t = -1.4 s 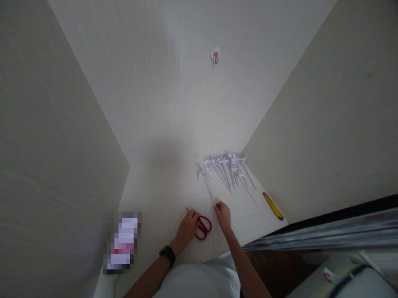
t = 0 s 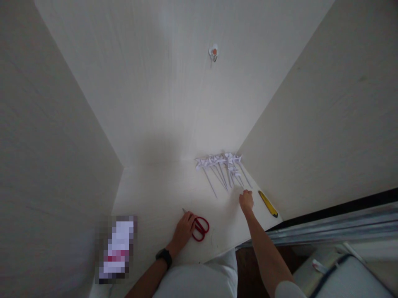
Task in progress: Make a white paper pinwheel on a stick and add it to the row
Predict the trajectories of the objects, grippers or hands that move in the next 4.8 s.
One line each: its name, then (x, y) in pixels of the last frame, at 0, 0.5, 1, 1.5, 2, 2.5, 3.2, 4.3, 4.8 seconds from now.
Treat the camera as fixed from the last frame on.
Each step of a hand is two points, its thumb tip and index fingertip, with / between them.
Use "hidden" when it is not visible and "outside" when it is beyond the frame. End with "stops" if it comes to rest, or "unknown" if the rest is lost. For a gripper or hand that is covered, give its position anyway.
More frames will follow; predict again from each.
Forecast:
white paper pinwheel on a stick: (241, 182) (241, 182) (238, 177) (234, 172) (215, 169) (193, 177) (193, 179) (192, 181) (190, 181)
left hand: (193, 222)/(198, 218) (193, 221)/(198, 218) (193, 222)/(198, 218) (194, 221)/(199, 218) (191, 181)/(188, 175) (186, 174)/(182, 170) (181, 175)/(179, 169) (178, 176)/(176, 173) (177, 176)/(175, 173)
right hand: (238, 194)/(241, 192) (247, 202)/(251, 200) unknown

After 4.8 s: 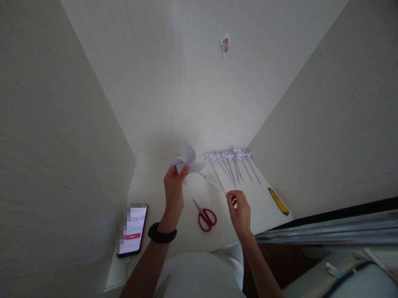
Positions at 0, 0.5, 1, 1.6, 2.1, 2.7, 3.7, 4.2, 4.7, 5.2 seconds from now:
left hand: (188, 165)/(185, 162) (187, 165)/(185, 162) (187, 165)/(185, 162) (187, 165)/(186, 163) (187, 166)/(186, 165) (186, 166)/(185, 164) (192, 170)/(182, 162) (173, 187)/(168, 182) (123, 214)/(122, 210) (140, 232)/(123, 222)
right hand: (229, 196)/(227, 196) (229, 196)/(227, 197) (228, 196)/(227, 197) (228, 196)/(227, 197) (229, 196)/(227, 197) (228, 196)/(226, 197) (223, 197)/(221, 198) (216, 192)/(218, 188) unknown

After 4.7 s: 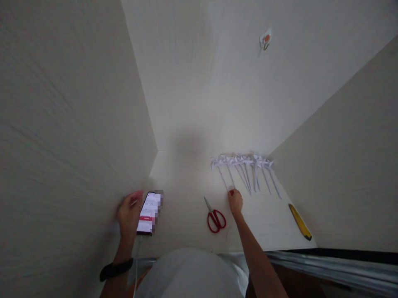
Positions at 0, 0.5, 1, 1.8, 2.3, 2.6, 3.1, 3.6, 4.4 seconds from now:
smartphone: (149, 213) (151, 210) (152, 208) (170, 216) stops
left hand: (143, 197)/(142, 193) (154, 216)/(141, 204) (155, 217)/(143, 204) (162, 213)/(164, 211) (161, 212)/(162, 216) stops

